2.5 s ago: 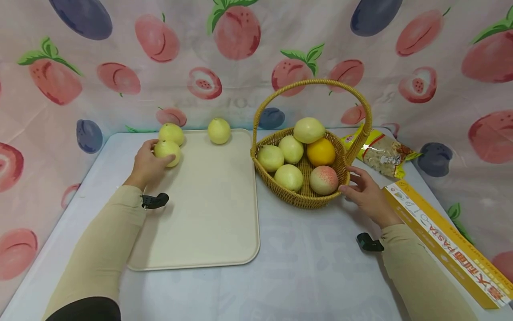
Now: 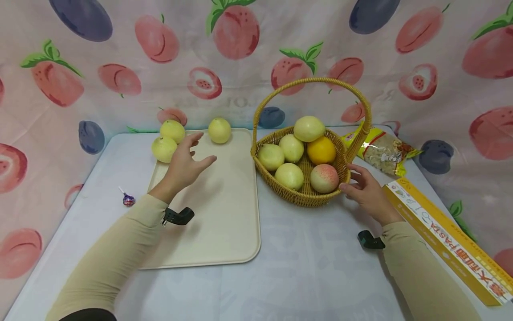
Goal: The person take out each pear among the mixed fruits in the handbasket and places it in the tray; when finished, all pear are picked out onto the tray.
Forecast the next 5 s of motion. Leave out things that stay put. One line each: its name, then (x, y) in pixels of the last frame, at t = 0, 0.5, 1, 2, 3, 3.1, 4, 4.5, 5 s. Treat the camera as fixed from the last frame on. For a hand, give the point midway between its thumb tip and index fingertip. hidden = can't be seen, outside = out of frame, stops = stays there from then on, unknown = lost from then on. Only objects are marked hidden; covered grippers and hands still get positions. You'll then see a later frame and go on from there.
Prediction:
pale yellow-green pear: (309, 128) (309, 128) (309, 128) (309, 128) (310, 129) (310, 129) (309, 129) (311, 135) (314, 141)
left hand: (211, 145) (246, 165) (265, 169) (295, 151) (313, 131) (313, 130) (309, 130) (312, 132) (316, 138)

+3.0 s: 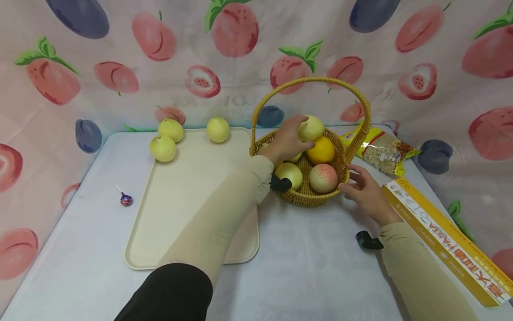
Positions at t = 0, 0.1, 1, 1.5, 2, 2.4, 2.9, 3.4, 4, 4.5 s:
pale yellow-green pear: (309, 128) (309, 128) (308, 129) (311, 134) (313, 141) (315, 147) (303, 161) (279, 167) (246, 161) (220, 155)
left hand: (313, 130) (312, 130) (309, 130) (311, 132) (315, 138) (317, 144) (306, 159) (281, 165) (246, 160) (221, 154)

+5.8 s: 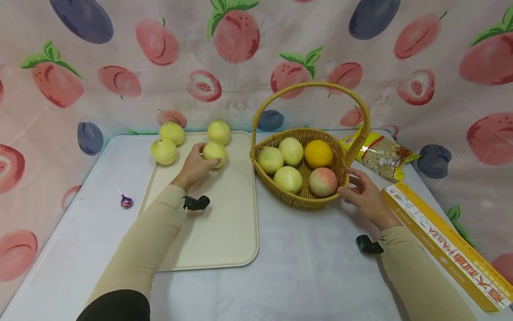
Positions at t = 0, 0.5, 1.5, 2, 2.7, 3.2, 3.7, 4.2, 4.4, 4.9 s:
left hand: (215, 152) (216, 148) (216, 144) (214, 146) (242, 160) (277, 167) (290, 169) (295, 174) (297, 175) (300, 174)

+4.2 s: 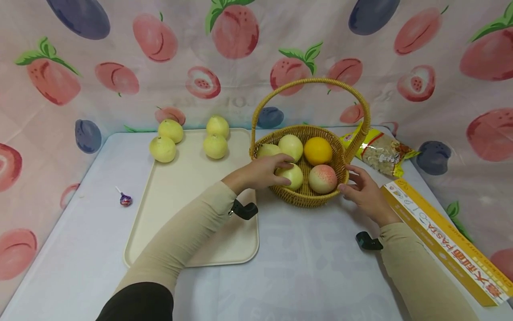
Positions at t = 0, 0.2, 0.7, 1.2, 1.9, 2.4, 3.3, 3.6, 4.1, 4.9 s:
pale yellow-green pear: (289, 177) (291, 176) (294, 172) (298, 172) (297, 176) (298, 176) (289, 170) (275, 169) (252, 168) (194, 167)
left hand: (294, 172) (297, 173) (300, 172) (303, 171) (304, 172) (305, 173) (296, 165) (281, 165) (258, 164) (200, 163)

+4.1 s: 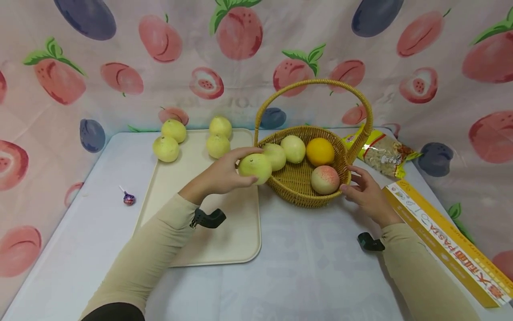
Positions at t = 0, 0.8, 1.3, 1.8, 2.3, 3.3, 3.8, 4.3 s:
pale yellow-green pear: (255, 169) (197, 167) (181, 168) (171, 171) (167, 171) (160, 169) stops
left hand: (261, 164) (203, 162) (186, 161) (174, 164) (170, 163) (162, 161) (174, 153) (206, 161)

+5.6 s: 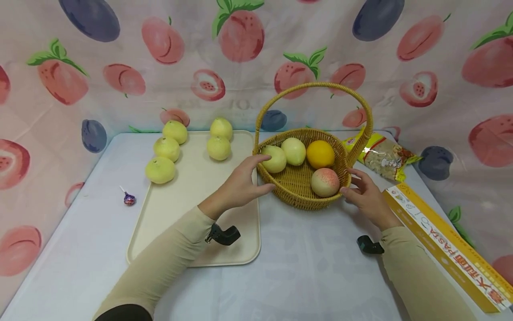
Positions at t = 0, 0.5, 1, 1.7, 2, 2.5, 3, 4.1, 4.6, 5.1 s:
pale yellow-green pear: (273, 160) (274, 160) (275, 158) (276, 158) (282, 164) (280, 165) (290, 171) (295, 176) stops
left hand: (273, 171) (284, 157) (288, 151) (288, 149) (288, 150) (291, 153) (300, 162) (303, 169) stops

